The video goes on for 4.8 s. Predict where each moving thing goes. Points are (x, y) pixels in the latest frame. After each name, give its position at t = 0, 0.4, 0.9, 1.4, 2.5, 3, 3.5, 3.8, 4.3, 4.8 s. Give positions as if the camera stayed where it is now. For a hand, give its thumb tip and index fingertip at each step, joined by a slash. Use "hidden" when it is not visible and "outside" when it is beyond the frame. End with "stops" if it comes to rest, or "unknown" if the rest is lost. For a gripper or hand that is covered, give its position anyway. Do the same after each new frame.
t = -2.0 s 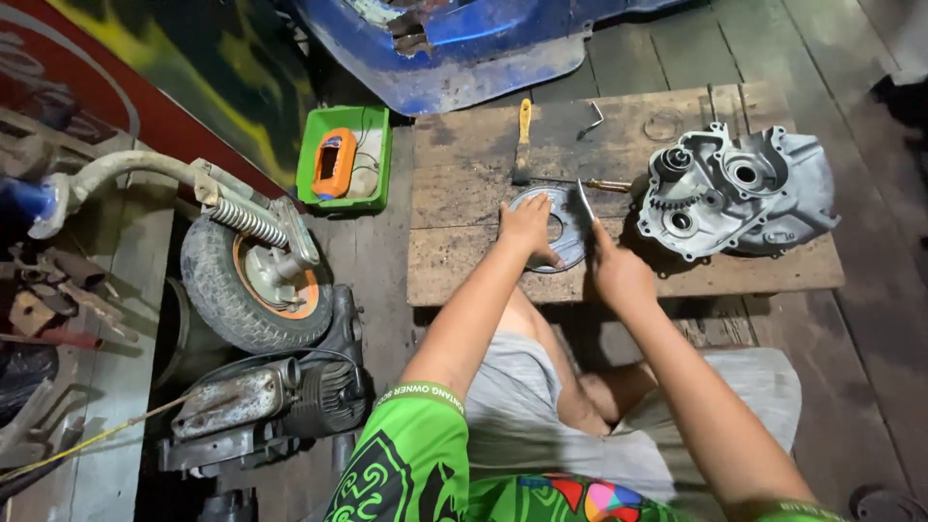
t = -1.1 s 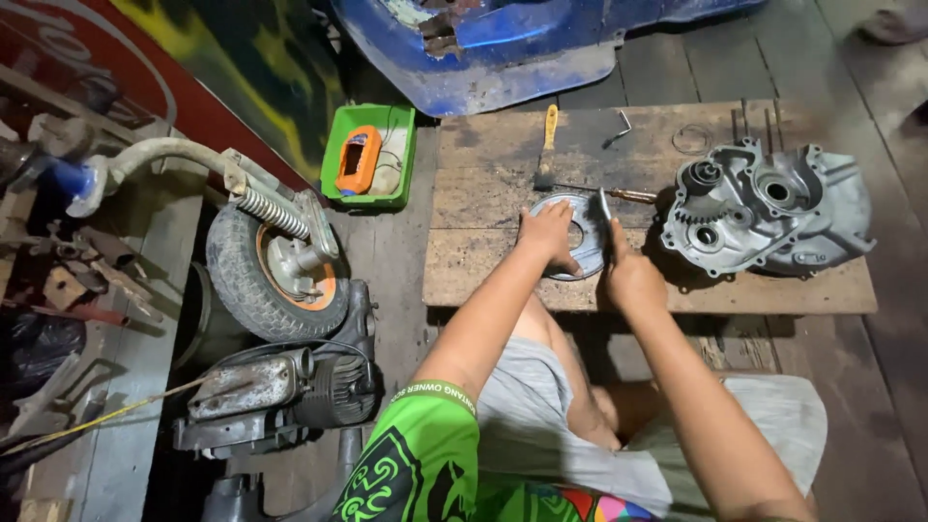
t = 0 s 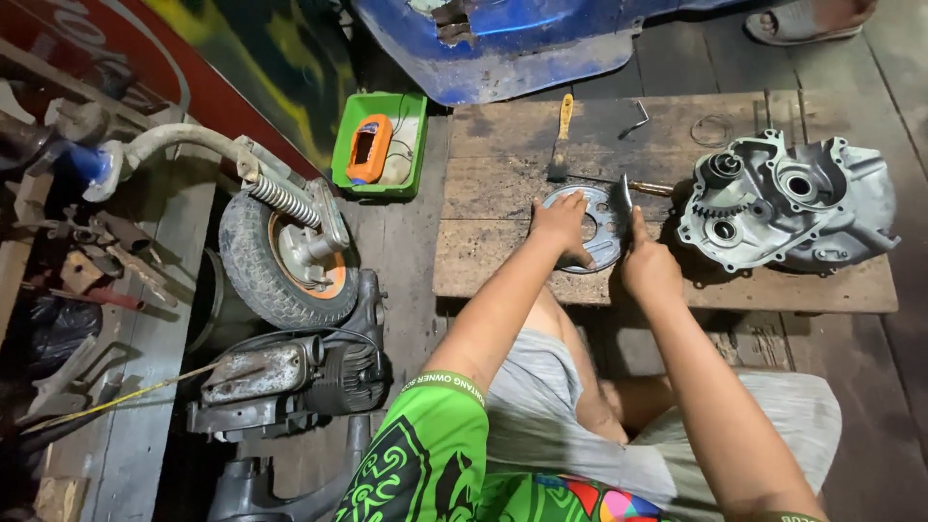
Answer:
wire brush: (626, 204) (623, 208) (621, 207) (625, 211) (627, 206) (636, 204) (621, 210) (623, 225) (616, 216) (621, 226)
right hand: (633, 252)/(637, 212) (629, 255)/(634, 215) (638, 252)/(633, 213) (649, 256)/(637, 216) (643, 254)/(641, 215) (646, 254)/(648, 214) (636, 254)/(632, 217) (639, 271)/(633, 234) (629, 268)/(626, 225) (630, 279)/(634, 243)

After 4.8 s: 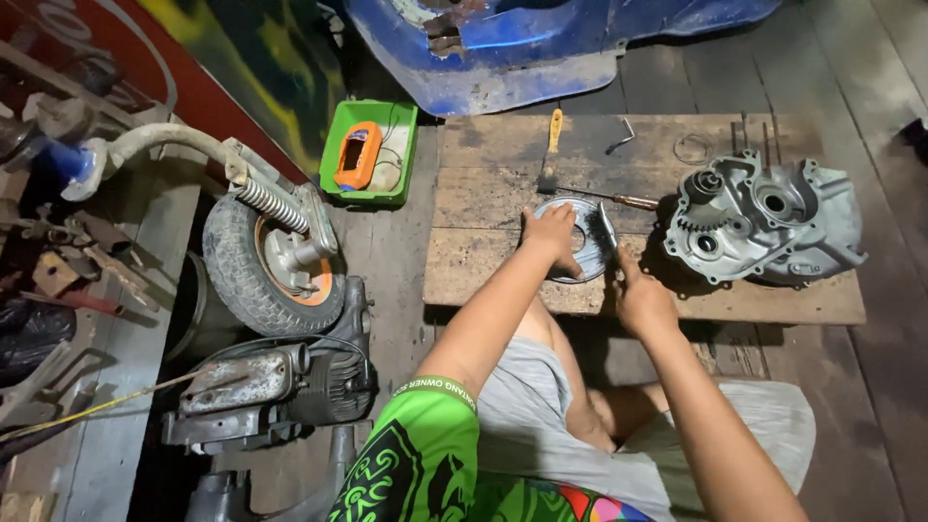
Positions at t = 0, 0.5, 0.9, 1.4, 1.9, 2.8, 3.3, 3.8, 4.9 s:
wire brush: (610, 236) (610, 238) (612, 231) (610, 246) (615, 243) (615, 224) (614, 220) (612, 216) (623, 237)
right hand: (619, 288)/(623, 253) (623, 284)/(622, 250) (627, 280)/(625, 242) (630, 286)/(624, 253) (635, 289)/(630, 258) (633, 271)/(629, 237) (633, 269)/(626, 233) (624, 261)/(626, 230) (641, 286)/(640, 253)

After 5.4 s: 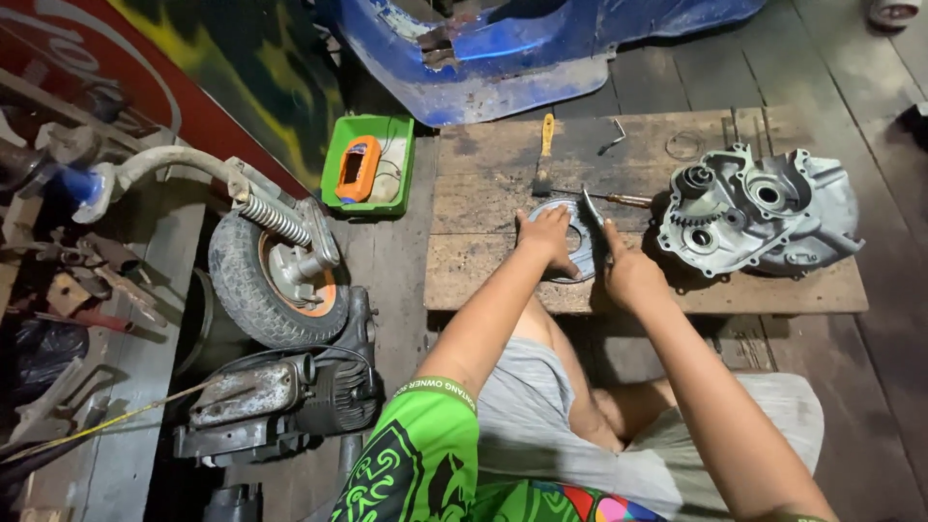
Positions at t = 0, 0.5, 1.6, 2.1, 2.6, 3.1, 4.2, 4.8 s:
wire brush: (596, 216) (600, 217) (619, 242) (614, 246) (617, 246) (602, 236) (595, 215) (593, 212)
right hand: (611, 265)/(611, 227) (619, 257)/(614, 227) (645, 287)/(633, 252) (636, 291)/(627, 258) (637, 289)/(629, 254) (625, 277)/(615, 245) (609, 260)/(611, 229) (608, 255)/(607, 225)

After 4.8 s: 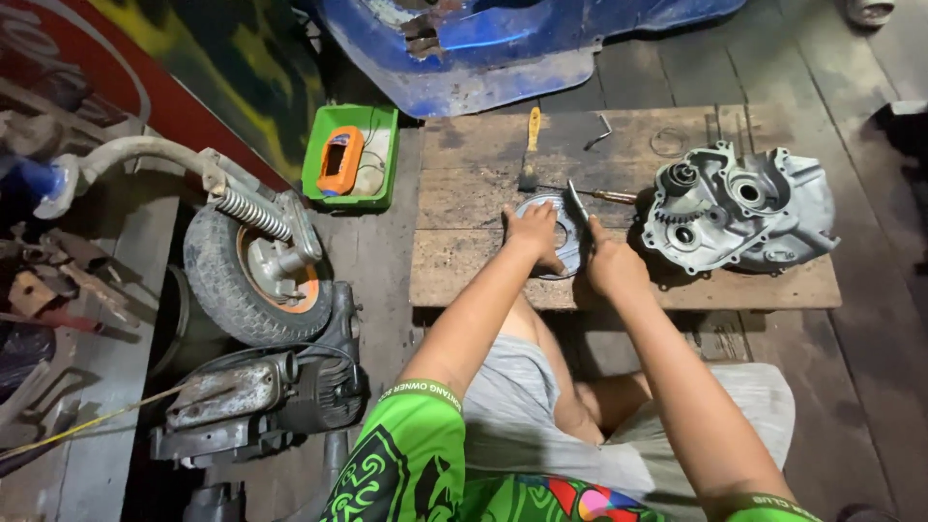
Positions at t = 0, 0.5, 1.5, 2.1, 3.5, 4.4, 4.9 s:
wire brush: (580, 209) (585, 207) (590, 212) (582, 229) (587, 228) (585, 216) (584, 212)
right hand: (594, 252)/(594, 222) (598, 251)/(598, 219) (599, 260)/(603, 227) (591, 278)/(594, 241) (593, 278)/(598, 243) (591, 266)/(598, 234) (590, 258)/(597, 229)

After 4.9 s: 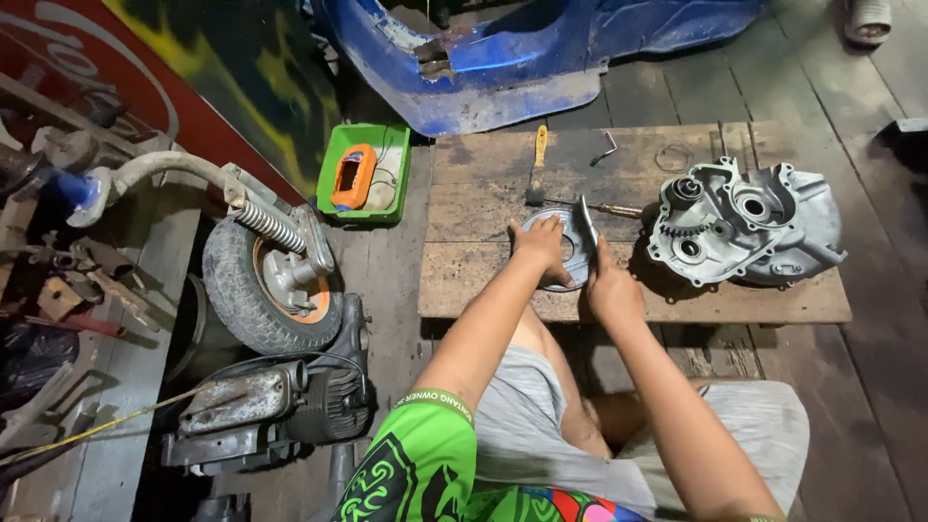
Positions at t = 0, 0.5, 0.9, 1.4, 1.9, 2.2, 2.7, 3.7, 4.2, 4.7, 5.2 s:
wire brush: (589, 226) (590, 221) (593, 230) (606, 246) (597, 231) (605, 250) (606, 259) (591, 254) (610, 251) (611, 249) (607, 236)
right hand: (595, 271)/(601, 242) (595, 269)/(602, 238) (602, 270)/(606, 246) (626, 291)/(621, 255) (622, 270)/(613, 240) (628, 289)/(622, 258) (637, 299)/(627, 268) (619, 291)/(609, 255) (639, 299)/(622, 265) (641, 295)/(624, 262) (627, 282)/(620, 251)

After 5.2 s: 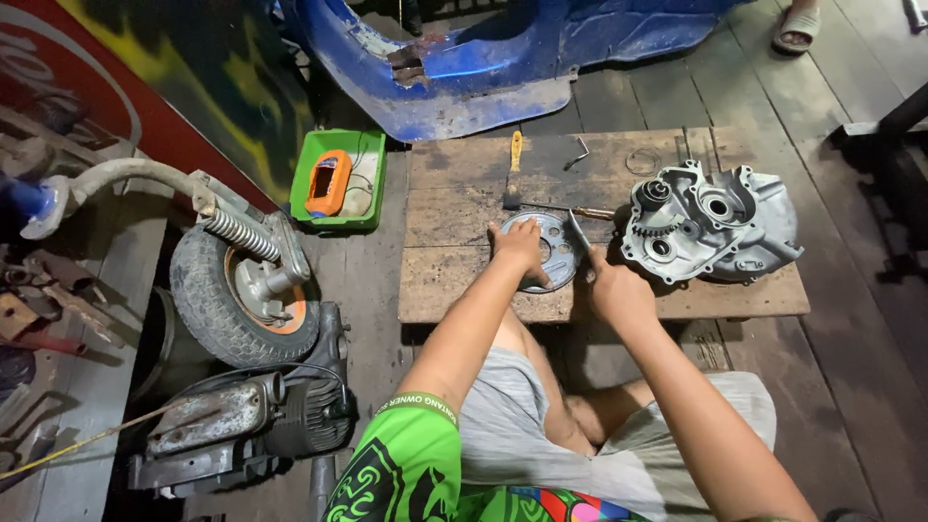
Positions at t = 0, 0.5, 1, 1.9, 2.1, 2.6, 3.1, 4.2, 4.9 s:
wire brush: (581, 238) (580, 233) (583, 235) (578, 234) (587, 247) (573, 228) (567, 220) (591, 239) (589, 235)
right hand: (602, 282)/(594, 252) (600, 274)/(592, 247) (597, 273)/(596, 248) (593, 273)/(590, 247) (604, 293)/(603, 262) (592, 268)/(586, 243) (587, 258)/(579, 232) (606, 280)/(604, 255) (605, 269)/(602, 250)

